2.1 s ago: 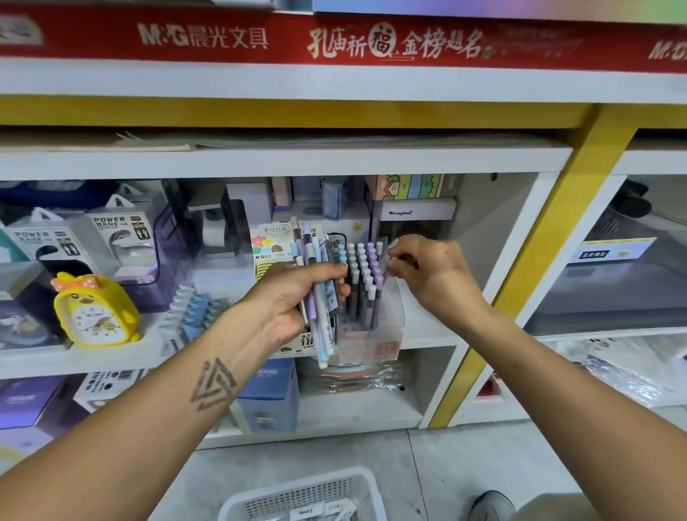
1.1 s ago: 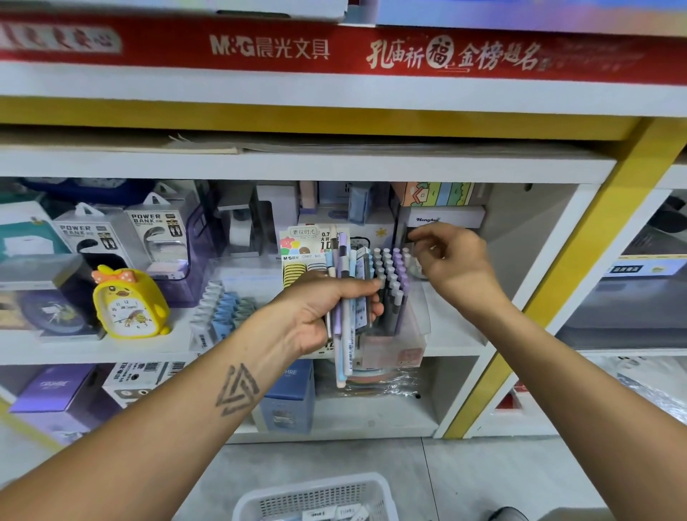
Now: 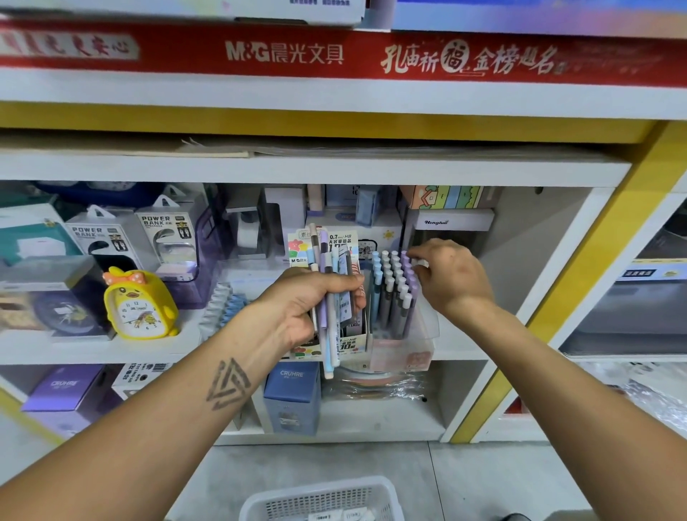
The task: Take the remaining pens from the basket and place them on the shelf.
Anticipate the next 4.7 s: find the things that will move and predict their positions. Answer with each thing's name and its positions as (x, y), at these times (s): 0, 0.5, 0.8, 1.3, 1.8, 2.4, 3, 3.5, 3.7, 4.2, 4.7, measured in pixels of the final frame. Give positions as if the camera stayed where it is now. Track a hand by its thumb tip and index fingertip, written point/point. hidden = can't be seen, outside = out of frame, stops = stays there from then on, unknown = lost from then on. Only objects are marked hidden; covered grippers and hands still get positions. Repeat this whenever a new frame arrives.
bunch of pastel pens: (327, 303) (346, 310) (347, 313) (314, 305) (263, 305) (275, 317) (326, 312) (334, 314) stops
pencil lead refill case: hidden (368, 290) (376, 288) (396, 269) (354, 299) (348, 325) hidden hidden hidden hidden hidden
grey pen: hidden hidden hidden hidden hidden (294, 308) (392, 276) (397, 300) (393, 306) (389, 314) (390, 313)
left hand: (362, 287)/(363, 287) (386, 301)/(387, 292) (374, 309)/(388, 289) (334, 290)/(337, 284) (285, 282)/(281, 279) (310, 301)/(314, 295) (352, 289)/(359, 286) (362, 285)/(363, 286) (363, 288)/(366, 288) (365, 290)/(369, 289) (368, 290)/(371, 290)
right hand: (422, 259)/(411, 257) (372, 270)/(378, 261) (384, 270)/(381, 249) (413, 238)/(414, 231) (363, 268)/(360, 257) (340, 303)/(340, 311) (418, 228)/(416, 218) (400, 273)/(396, 260) (395, 283)/(393, 275) (394, 289)/(387, 287) (438, 249)/(419, 248)

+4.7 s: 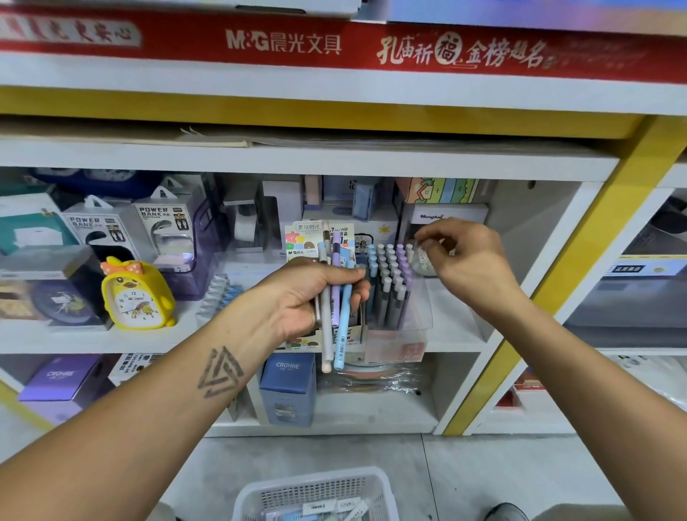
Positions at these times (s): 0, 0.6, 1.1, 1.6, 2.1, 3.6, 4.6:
left hand: (363, 281)/(366, 280) (373, 284)/(372, 282) (363, 283)/(364, 281) (361, 283)/(363, 281) (367, 289)/(367, 288) (373, 293)/(373, 291) (380, 299)/(383, 296)
right hand: (432, 241)/(414, 240) (387, 280)/(390, 271) (384, 284)/(382, 265) (386, 269)/(387, 265) (406, 290)/(402, 280) (416, 295)/(417, 292) (362, 273)/(368, 275)

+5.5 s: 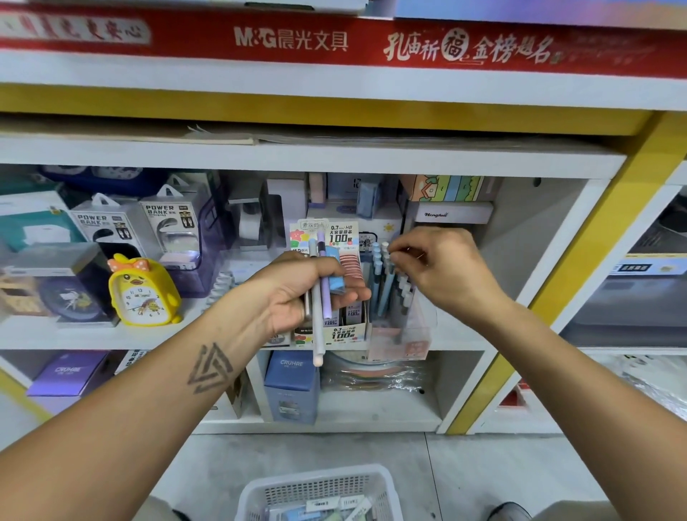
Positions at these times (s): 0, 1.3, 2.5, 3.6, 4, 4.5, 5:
bunch of pastel pens: (320, 301) (267, 302) (157, 320) (268, 313) (330, 311) stops
small blue eraser: (335, 271) (336, 245) (236, 283) hidden hidden hidden hidden
pale pink pen: hidden hidden hidden (360, 258) (391, 291) (387, 304) (388, 301)
left hand: (348, 276)/(351, 283) (298, 261)/(302, 264) (182, 286)/(183, 285) (302, 274)/(314, 273) (350, 293)/(366, 284) stops
right hand: (396, 252)/(389, 248) (319, 239)/(312, 240) (250, 268)/(244, 270) (367, 205)/(369, 202) (390, 262)/(393, 258) (390, 285)/(390, 286) (452, 240)/(438, 233)

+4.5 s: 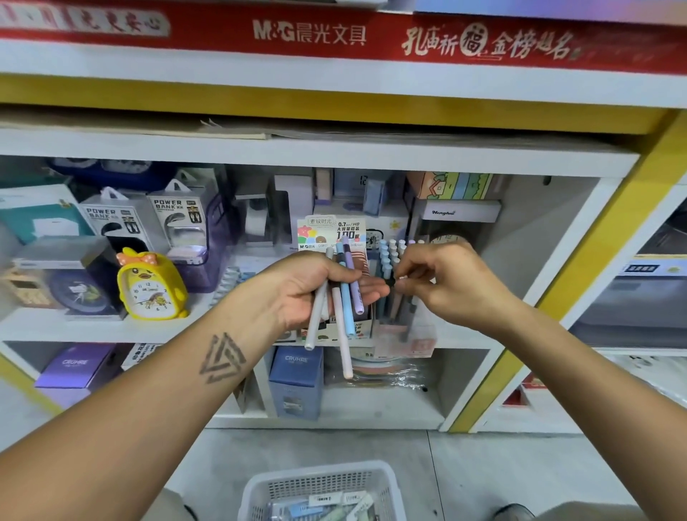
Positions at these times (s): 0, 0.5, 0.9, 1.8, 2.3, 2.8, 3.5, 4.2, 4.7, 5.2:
bunch of pastel pens: (338, 306) (338, 303) (340, 304) (328, 306) (332, 310) (329, 309) (333, 309) (330, 310) (327, 309) (322, 309)
pale pink pen: (395, 301) (396, 297) (396, 297) (396, 297) (396, 297) (396, 297) (396, 297) (396, 297) (396, 297) (394, 269)
pale pink pen: hidden hidden hidden (449, 242) (416, 288) (423, 288) (426, 276) hidden hidden hidden
right hand: (398, 281)/(398, 282) (460, 238)/(446, 231) (429, 244)/(423, 238) (482, 195)/(475, 195) (444, 231)/(437, 233) (443, 227)/(435, 230) (438, 247)/(432, 250) (430, 246)/(433, 243) (386, 283)/(401, 276) (415, 231)/(413, 230)

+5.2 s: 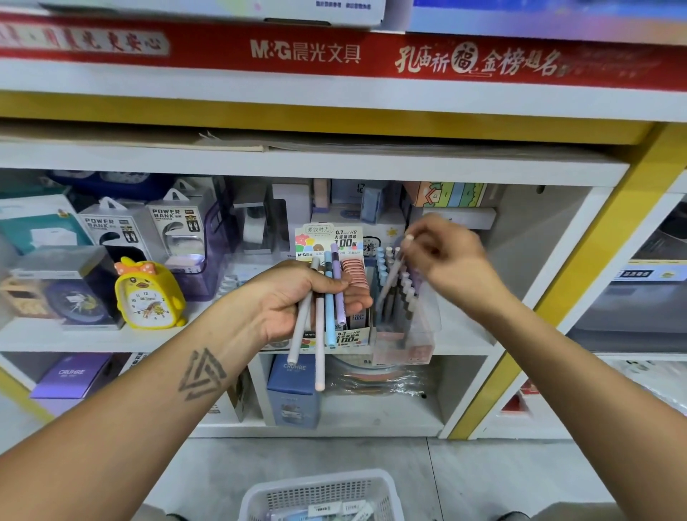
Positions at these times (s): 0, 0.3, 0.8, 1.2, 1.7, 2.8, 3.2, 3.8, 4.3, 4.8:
bunch of pastel pens: (320, 318) (326, 320) (334, 319) (334, 320) (340, 327) (322, 319) (325, 320) (333, 323) (337, 322) (347, 337)
pale pink pen: (392, 277) (440, 273) (427, 285) (428, 289) hidden hidden hidden hidden hidden hidden
purple pen: hidden hidden hidden hidden (368, 301) (392, 296) (437, 285) (423, 300) (419, 319) hidden
left hand: (347, 294)/(357, 292) (354, 299)/(365, 296) (363, 299)/(372, 294) (363, 301)/(372, 295) (373, 306)/(389, 295) (348, 287)/(360, 280) (354, 290)/(366, 282) (362, 295)/(373, 286) (362, 289)/(374, 280) (392, 310)/(413, 307)
right hand: (412, 239)/(410, 238) (452, 233)/(452, 235) (431, 258)/(432, 258) (436, 261)/(433, 262) (417, 248)/(411, 241) (396, 273)/(395, 266) (438, 240)/(435, 233) (424, 269)/(422, 263) (416, 294)/(417, 295) (380, 259)/(379, 265)

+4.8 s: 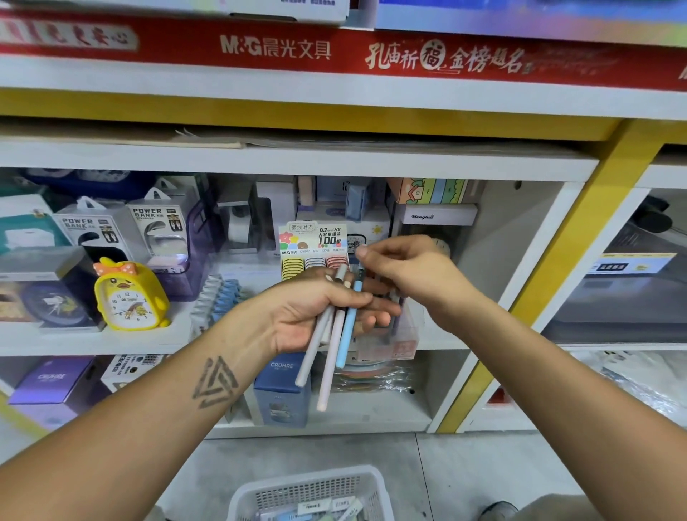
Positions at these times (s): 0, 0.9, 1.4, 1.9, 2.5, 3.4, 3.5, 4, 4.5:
bunch of pastel pens: (328, 333) (315, 315) (315, 313) (316, 295) (328, 317) (333, 317) (334, 317) hidden hidden
light blue pen: (349, 317) (368, 294) (367, 304) stops
pale pink pen: hidden hidden (334, 327) (344, 307) (431, 258) (411, 275) (410, 276) hidden hidden
grey pen: hidden hidden hidden hidden hidden hidden hidden (344, 312) (391, 265)
small white eraser: hidden hidden hidden hidden hidden hidden hidden (324, 319) (305, 308)
left hand: (372, 305)/(393, 302) (331, 287)/(349, 273) (335, 281)/(348, 267) (341, 257)/(351, 240) (364, 267)/(351, 276) (355, 298)/(366, 282) (356, 300)/(366, 283) (364, 295)/(378, 284) (336, 268)/(351, 257)
right hand: (361, 255)/(361, 261) (370, 270)/(367, 259) (366, 282)/(368, 277) (332, 297)/(347, 276) (434, 239)/(442, 206) (416, 265)/(423, 263) (418, 265)/(424, 263) (405, 251)/(398, 247) (406, 224)/(405, 214)

